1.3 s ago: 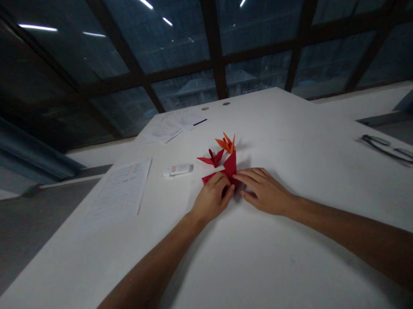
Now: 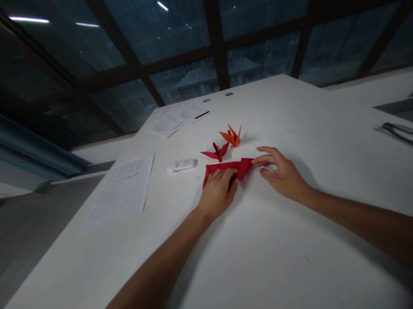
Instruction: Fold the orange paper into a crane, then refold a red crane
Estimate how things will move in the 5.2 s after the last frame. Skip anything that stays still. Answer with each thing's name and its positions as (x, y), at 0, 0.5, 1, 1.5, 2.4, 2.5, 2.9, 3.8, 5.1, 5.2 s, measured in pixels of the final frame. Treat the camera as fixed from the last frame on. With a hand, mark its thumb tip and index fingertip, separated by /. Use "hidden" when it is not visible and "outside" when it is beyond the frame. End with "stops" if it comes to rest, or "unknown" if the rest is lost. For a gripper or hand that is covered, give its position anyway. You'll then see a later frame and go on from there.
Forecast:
red origami paper sheet: (232, 167) (234, 171) (233, 162) (237, 165) (239, 168) (239, 169) (239, 171) (245, 168) (244, 180) (246, 180)
left hand: (236, 181)/(239, 174) (242, 186)/(243, 181) (221, 166)/(220, 159) (223, 168)/(220, 164) (226, 170)/(222, 167) (227, 170)/(223, 166) unknown
right hand: (262, 171)/(254, 151) (253, 186)/(240, 184) (256, 165)/(256, 152) (256, 160)/(251, 159) (260, 173)/(250, 165) (261, 172)/(252, 168) (255, 180)/(246, 178) (253, 170)/(249, 155) (248, 183)/(244, 187) (247, 184)/(243, 181)

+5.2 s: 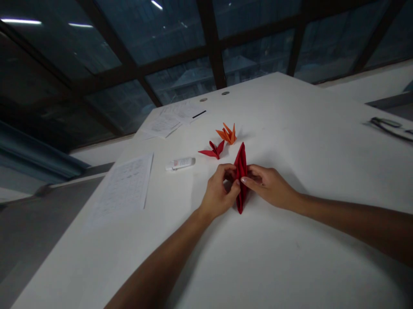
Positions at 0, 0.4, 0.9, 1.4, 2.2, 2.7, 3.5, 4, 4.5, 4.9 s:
red origami paper sheet: (241, 176) (242, 176) (238, 177) (239, 169) (240, 175) (238, 179) (233, 186) (238, 194) (243, 203) (243, 202)
left hand: (238, 183)/(237, 170) (230, 179)/(238, 167) (223, 177)/(224, 165) (227, 170)/(227, 168) (232, 169)/(225, 159) (230, 168)/(228, 162) (228, 167)/(229, 162) (235, 176)/(236, 166) (238, 190)/(244, 175) (235, 186)/(242, 174)
right hand: (242, 179)/(239, 177) (250, 172)/(249, 175) (255, 169)/(247, 167) (251, 163)/(249, 163) (252, 164)/(249, 162) (249, 165)/(248, 163) (254, 179)/(242, 177) (251, 182)/(242, 184) (254, 194)/(250, 199) (243, 193)/(241, 190)

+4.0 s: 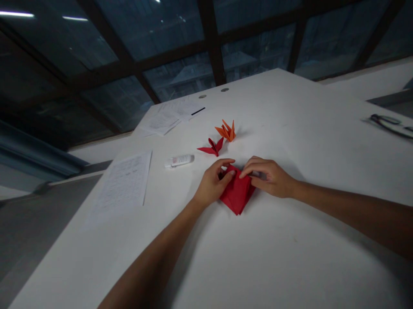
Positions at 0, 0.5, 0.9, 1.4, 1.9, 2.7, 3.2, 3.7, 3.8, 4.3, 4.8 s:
red origami paper sheet: (237, 191) (242, 199) (241, 198) (239, 192) (240, 192) (240, 190) (240, 191) (241, 192) (241, 192) (240, 191) (239, 186)
left hand: (234, 173)/(235, 163) (237, 187)/(243, 171) (233, 183)/(240, 171) (226, 173)/(227, 166) (221, 183)/(232, 179) (233, 183)/(234, 177) (235, 185)/(236, 167) (234, 186)/(237, 168) (234, 185)/(236, 168) (234, 185)/(234, 168) (233, 184)/(232, 169)
right hand: (250, 179)/(241, 180) (252, 191)/(249, 196) (241, 190)/(240, 187) (241, 188)/(240, 190) (242, 186)/(238, 186) (240, 194)/(238, 184) (242, 196)/(240, 192) (242, 208)/(239, 191) (243, 209)/(238, 191) (240, 209)/(242, 191) (241, 200)/(232, 171)

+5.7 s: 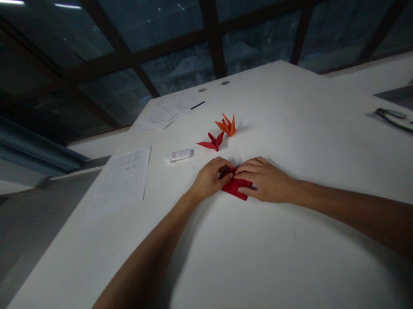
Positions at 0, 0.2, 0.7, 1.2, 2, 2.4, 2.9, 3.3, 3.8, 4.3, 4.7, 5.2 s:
red origami paper sheet: (237, 185) (238, 185) (236, 184) (235, 182) (235, 178) (239, 182) (238, 180) (230, 175) (226, 177) (222, 177) (239, 183) (247, 183)
left hand: (230, 175)/(233, 171) (231, 180)/(234, 176) (228, 177)/(236, 175) (231, 173)/(233, 167) (222, 167)/(233, 166) (235, 182)/(232, 182) (233, 177)/(231, 181) (224, 169)/(223, 172) (217, 167)/(217, 170) (215, 166)/(214, 170) (227, 180)/(225, 182) (233, 172)/(227, 180)
right hand: (240, 188)/(235, 181) (240, 185)/(238, 179) (241, 186)/(240, 182) (240, 186)/(236, 175) (255, 175)/(237, 168) (250, 172)/(243, 171) (251, 168)/(246, 169) (247, 165)/(243, 157) (244, 169)/(241, 165) (242, 172)/(239, 172) (246, 164)/(242, 168) (247, 160)/(247, 166)

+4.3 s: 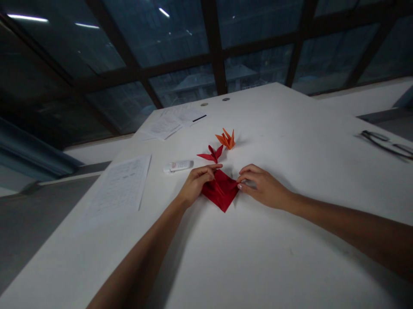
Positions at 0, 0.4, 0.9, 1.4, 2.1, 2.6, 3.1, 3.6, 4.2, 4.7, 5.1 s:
red origami paper sheet: (221, 190) (237, 197) (245, 198) (249, 200) (234, 187) (232, 190) (233, 196) (228, 194) (228, 192) (229, 189) (232, 191)
left hand: (214, 179)/(213, 182) (225, 193)/(224, 195) (232, 186)/(226, 193) (242, 203)/(236, 190) (227, 181)/(221, 177) (219, 179)/(219, 158) (221, 178)/(222, 178) (215, 178)/(218, 176) (216, 173)/(221, 169) (218, 190)/(221, 189) (220, 181)/(215, 180)
right hand: (241, 186)/(237, 185) (244, 178)/(241, 182) (246, 174)/(246, 180) (245, 177)/(246, 181) (240, 184)/(242, 174) (241, 196)/(239, 180) (241, 198)/(231, 180) (242, 199)/(234, 192) (238, 207)/(233, 205) (239, 200)/(241, 203) (245, 195)/(233, 192)

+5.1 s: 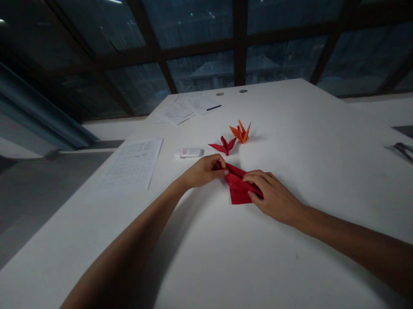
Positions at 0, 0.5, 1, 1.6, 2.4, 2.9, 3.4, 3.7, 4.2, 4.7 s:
red origami paper sheet: (240, 185) (238, 182) (241, 184) (248, 167) (244, 182) (245, 180) (243, 186) (242, 184) (242, 191) (241, 192)
left hand: (230, 173)/(225, 171) (230, 166)/(228, 162) (230, 166)/(230, 158) (224, 160)/(222, 157) (244, 196)/(242, 187) (242, 190)/(241, 164) (236, 174)/(241, 174) (233, 175)/(238, 165) (233, 181)/(241, 171) (238, 182)/(243, 171)
right hand: (253, 191)/(242, 186) (246, 196)/(241, 195) (252, 183)/(250, 171) (260, 169)/(263, 161) (253, 183)/(249, 180) (257, 176)/(254, 164) (254, 181)/(249, 177) (255, 180)/(248, 170) (258, 184)/(243, 183) (255, 189)/(241, 185)

